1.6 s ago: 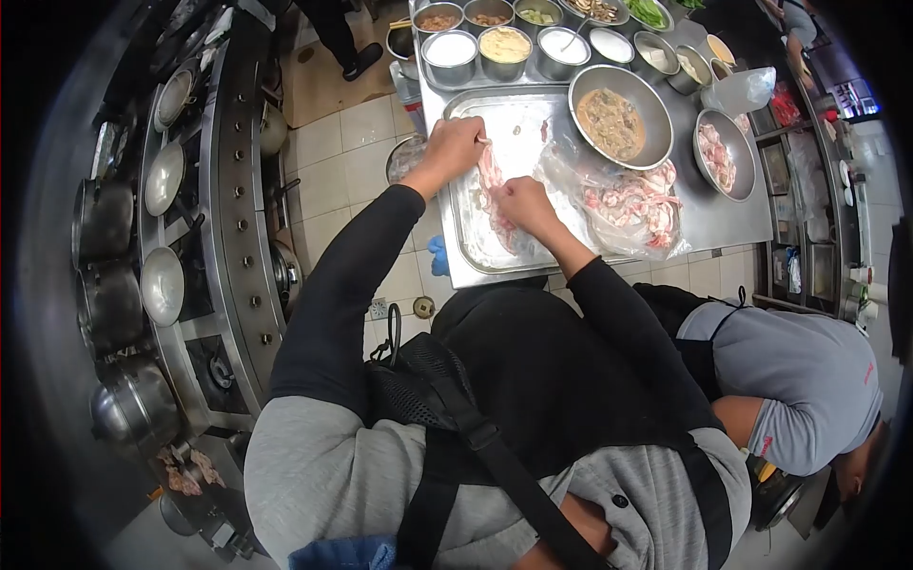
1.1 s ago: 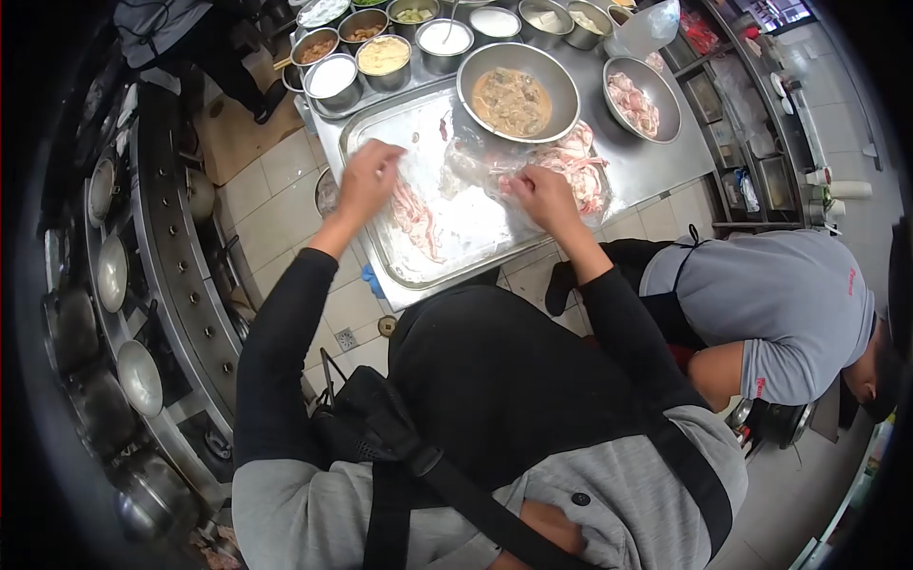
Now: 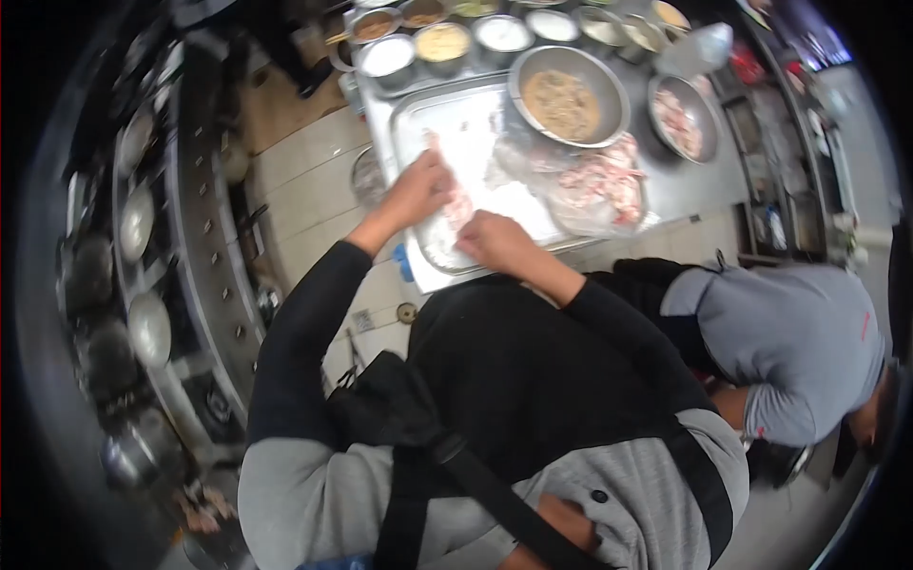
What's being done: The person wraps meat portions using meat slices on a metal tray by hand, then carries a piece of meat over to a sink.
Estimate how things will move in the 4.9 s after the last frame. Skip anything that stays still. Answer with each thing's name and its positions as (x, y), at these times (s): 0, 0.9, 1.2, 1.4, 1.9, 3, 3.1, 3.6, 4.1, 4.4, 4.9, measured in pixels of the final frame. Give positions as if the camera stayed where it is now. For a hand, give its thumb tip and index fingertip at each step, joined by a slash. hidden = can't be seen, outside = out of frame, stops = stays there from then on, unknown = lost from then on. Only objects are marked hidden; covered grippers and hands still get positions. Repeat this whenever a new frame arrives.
crumpled raw meat slice: hidden (627, 153) (649, 160) (659, 160) (658, 142) (626, 150) hidden hidden hidden hidden hidden
long pink meat slice: hidden hidden hidden hidden hidden hidden hidden (684, 177) (670, 123) (504, 157) (494, 166)
left hand: (448, 196)/(445, 188) (619, 168)/(621, 153) (604, 191)/(610, 168) (649, 192)/(655, 158) (655, 126)/(657, 129) (572, 204)/(588, 195) (572, 216)/(590, 207) (628, 149)/(627, 133) (606, 69)/(597, 70) (480, 110)/(473, 107) (479, 179)/(479, 166)
right hand: (459, 247)/(466, 240) (632, 149)/(634, 158) (682, 153)/(675, 149) (679, 159)/(673, 159) (684, 142)/(670, 139) (632, 159)/(630, 154) (620, 153)/(618, 147) (647, 141)/(641, 149) (612, 154)/(604, 145) (519, 201)/(515, 186) (558, 138)/(556, 137)

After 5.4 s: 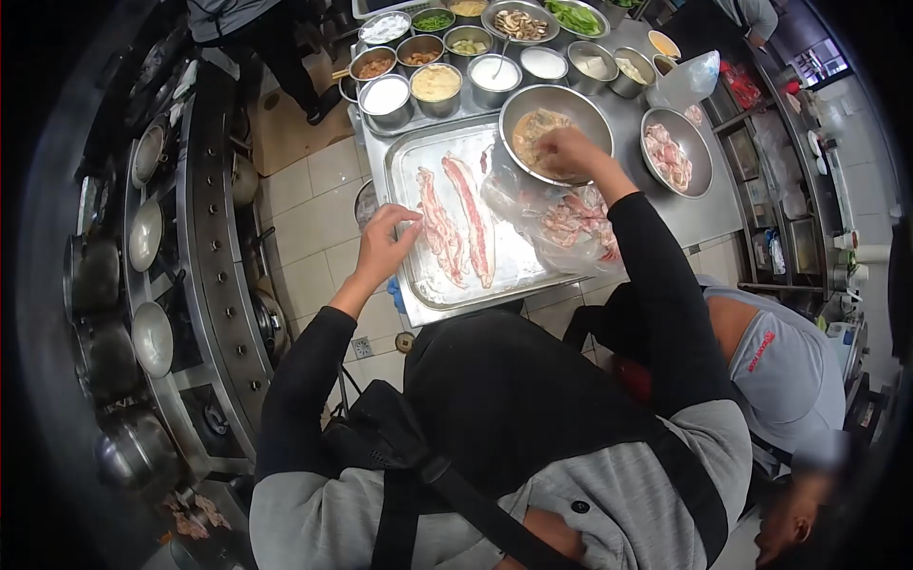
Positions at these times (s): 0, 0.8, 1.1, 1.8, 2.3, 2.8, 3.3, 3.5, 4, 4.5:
streaky raw meat slice: (441, 228) (441, 228) (441, 228) (441, 228) (410, 222) (412, 226) (416, 244) (413, 237) (415, 235) (421, 208)
brown marinated meat portion: (544, 148) (481, 248) stops
brown marinated meat portion: hidden hidden (531, 135) (440, 239) (428, 240) hidden hidden hidden hidden hidden
left hand: (418, 227)/(417, 219) (467, 250)/(470, 237) (464, 249)/(468, 230) (439, 251)/(440, 233) (436, 244)/(431, 233) (429, 231)/(429, 212) (433, 249)/(428, 221) (435, 243)/(433, 223) (432, 240)/(430, 221) (427, 216)/(428, 177)
right hand: (546, 158)/(543, 151) (483, 261)/(477, 242) (534, 140)/(528, 131) (449, 237)/(443, 218) (435, 212)/(439, 203) (446, 232)/(438, 212) (444, 247)/(439, 229) (439, 231)/(434, 210) (443, 232)/(439, 210) (430, 186)/(431, 194)

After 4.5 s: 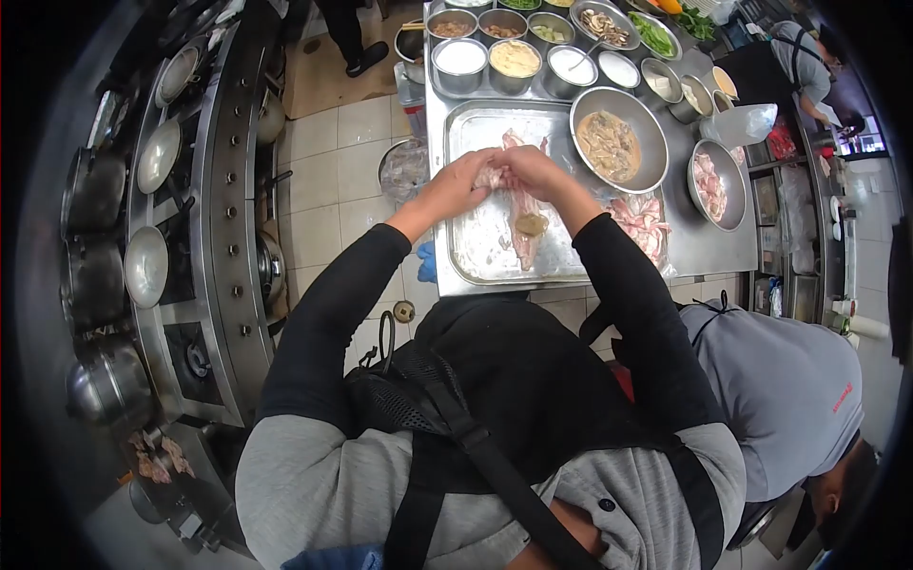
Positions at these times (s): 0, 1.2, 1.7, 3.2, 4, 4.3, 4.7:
streaky raw meat slice: (494, 177) (693, 190) hidden hidden hidden hidden hidden
long pink meat slice: (522, 205) (522, 205) (525, 204) (519, 210) (501, 184) (500, 207) (605, 221)
left hand: (484, 187)/(496, 148) (493, 173)/(495, 174) (528, 224)/(534, 210) (514, 230)/(514, 213) (508, 177)/(513, 162) (511, 181)/(525, 190) (571, 168)/(569, 181)
right hand: (493, 158)/(490, 166) (707, 177)/(695, 170) (531, 254)/(549, 244) (521, 231)/(524, 215) (539, 155)/(531, 159) (559, 194)/(553, 194) (607, 204)/(598, 200)

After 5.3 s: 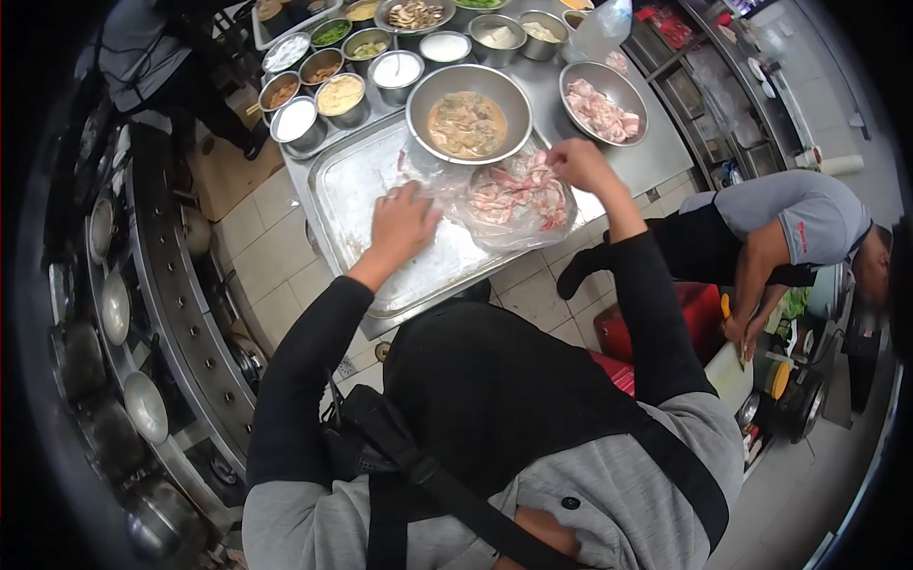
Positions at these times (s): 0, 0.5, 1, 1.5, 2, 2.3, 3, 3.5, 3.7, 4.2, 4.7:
long pink meat slice: hidden (527, 161) (410, 199) (371, 217) (387, 244) (375, 268) (375, 268) (392, 257) (367, 266) (323, 216) (340, 220)
long pink meat slice: hidden hidden (404, 151) (395, 162) (383, 176) (346, 185) (355, 215) (376, 214) (374, 224) stops
left hand: (436, 214)/(434, 202) (424, 198)/(428, 185) (387, 183)/(398, 167) (363, 203)/(360, 182) (387, 274)/(386, 261) (381, 198)/(369, 158) (337, 174)/(335, 169) (388, 272)/(380, 266) (375, 251)/(377, 257) (345, 212)/(348, 208) (337, 205)/(336, 199)
right hand: (557, 165)/(550, 162) (521, 154)/(508, 145) (418, 149)/(428, 125) (371, 220)/(379, 207) (412, 146)/(404, 157) (371, 135)/(372, 151) (421, 218)/(416, 209) (439, 257)/(437, 244) (384, 252)/(375, 241) (340, 176)/(346, 192) (344, 206)/(346, 203)

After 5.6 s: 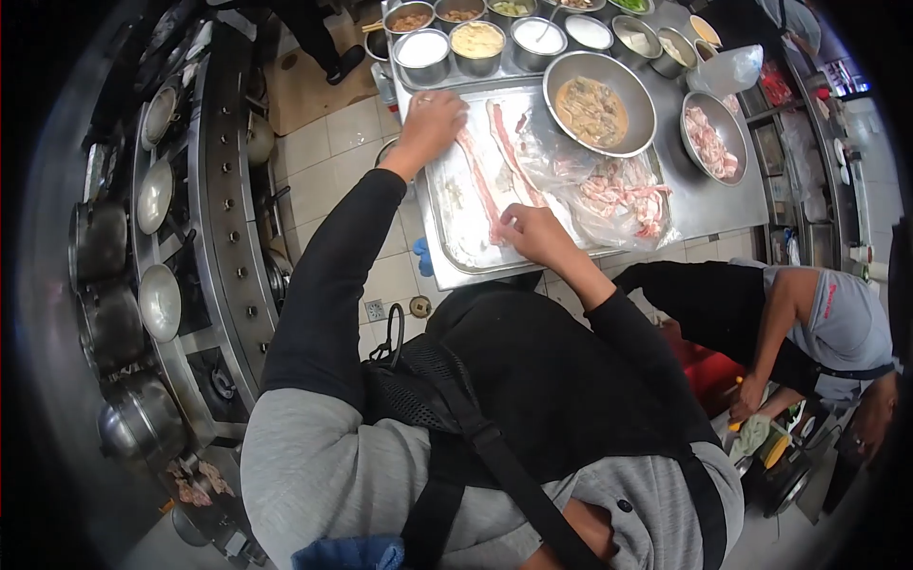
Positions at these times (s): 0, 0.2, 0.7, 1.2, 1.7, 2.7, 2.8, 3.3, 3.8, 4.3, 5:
long pink meat slice: (479, 182) (499, 199) stops
small thin meat slice: hidden hidden (617, 184) (613, 126) (482, 193) (491, 206) (491, 206) (491, 206) (491, 206) hidden hidden
small thin meat slice: hidden hidden hidden hidden hidden (584, 132) (567, 130) (521, 174) (522, 168) hidden hidden
raw meat scrap: hidden hidden hidden hidden hidden hidden hidden hidden (622, 208) (621, 169) hidden
left hand: (461, 119)/(464, 111) (485, 169)/(481, 151) (503, 214)/(508, 186) (602, 136)/(605, 137) (474, 177)/(469, 160) (570, 139)/(572, 136) (558, 141)/(557, 143) (507, 147)/(492, 144) (499, 133)/(492, 122) (586, 151)/(585, 142) (579, 195)/(591, 190)
right hand: (507, 225)/(507, 217) (549, 217)/(545, 212) (623, 184)/(617, 176) (618, 123)/(606, 120) (499, 223)/(491, 221) (588, 129)/(579, 115) (577, 116)/(569, 107) (544, 203)/(539, 198) (624, 217)/(623, 211) (619, 153)/(616, 161) (659, 185)/(653, 176)

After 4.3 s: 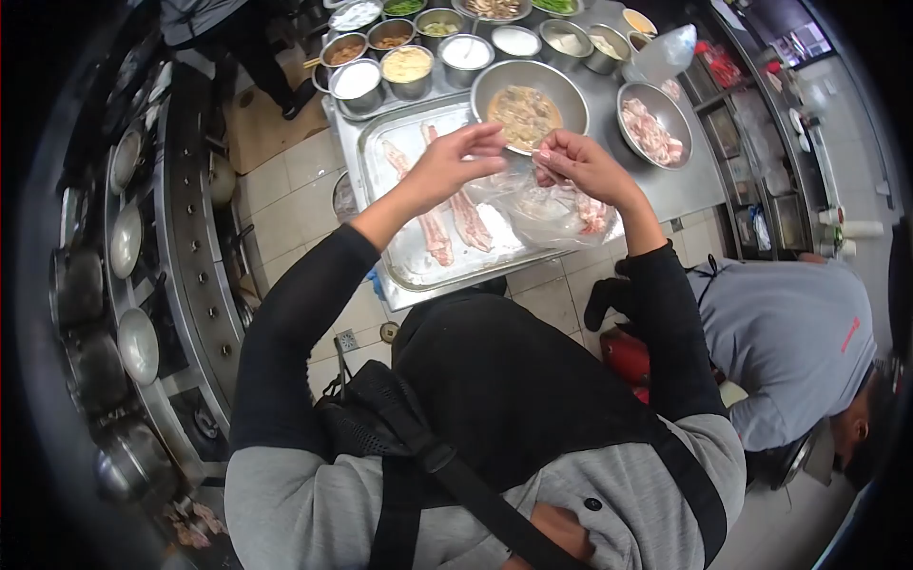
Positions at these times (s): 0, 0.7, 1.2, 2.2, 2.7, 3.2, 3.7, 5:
long pink meat slice: (431, 228) (431, 228) (431, 228) (431, 228) (431, 228) (431, 228) (431, 228) (398, 201)
narrow raw meat strip: hidden (586, 180) (609, 173) hidden hidden hidden hidden hidden
brown marinated meat portion: hidden hidden hidden hidden (539, 88) (448, 231) (445, 229) hidden
left hand: (504, 155)/(505, 147) (506, 199)/(519, 194) (528, 182)/(534, 177) (427, 224)/(420, 209) (373, 249)/(368, 241) (434, 243)/(435, 228) (435, 245)/(442, 224) (412, 213)/(403, 200)
right hand: (541, 152)/(540, 161) (595, 179)/(589, 171) (628, 174)/(622, 172) (583, 142)/(580, 137) (541, 93)/(543, 88) (473, 190)/(469, 181) (532, 106)/(535, 94) (436, 221)/(426, 209)

